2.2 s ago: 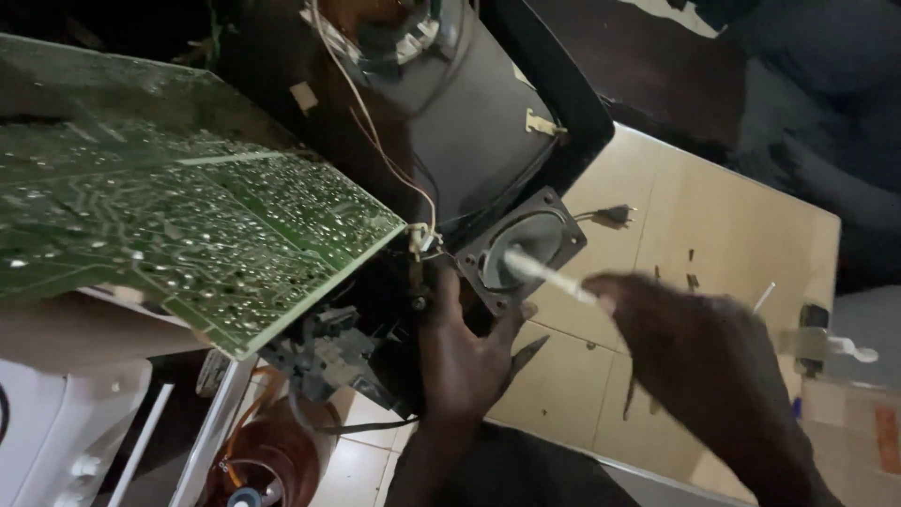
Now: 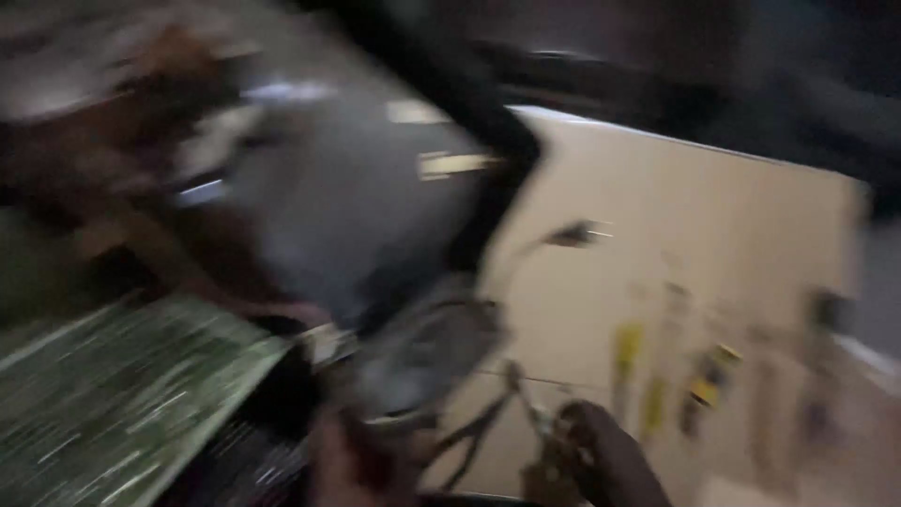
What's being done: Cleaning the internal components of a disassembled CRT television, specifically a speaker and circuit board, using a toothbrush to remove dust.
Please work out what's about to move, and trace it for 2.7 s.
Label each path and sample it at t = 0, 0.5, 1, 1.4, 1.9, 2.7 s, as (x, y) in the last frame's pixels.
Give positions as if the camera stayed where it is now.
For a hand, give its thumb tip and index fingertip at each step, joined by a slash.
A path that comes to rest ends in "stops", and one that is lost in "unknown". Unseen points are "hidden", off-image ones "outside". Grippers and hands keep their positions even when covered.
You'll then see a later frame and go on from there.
small oval TV speaker: (420, 355) (443, 329) (437, 348) (432, 367) (429, 370) (422, 381)
small clear bottle with white flip cap: (831, 352) (859, 370) (831, 317) (613, 286) (429, 284) (407, 278)
left hand: (418, 422)/(370, 377) (406, 406)/(346, 347) (432, 429)/(356, 357) (434, 443)/(366, 349) (433, 437)/(380, 367) (426, 456)/(373, 361)
right hand: (552, 453)/(566, 435) (836, 394)/(890, 401) (797, 319)/(785, 301) (598, 319)/(596, 268) (439, 301)/(384, 297) (450, 293)/(366, 318)

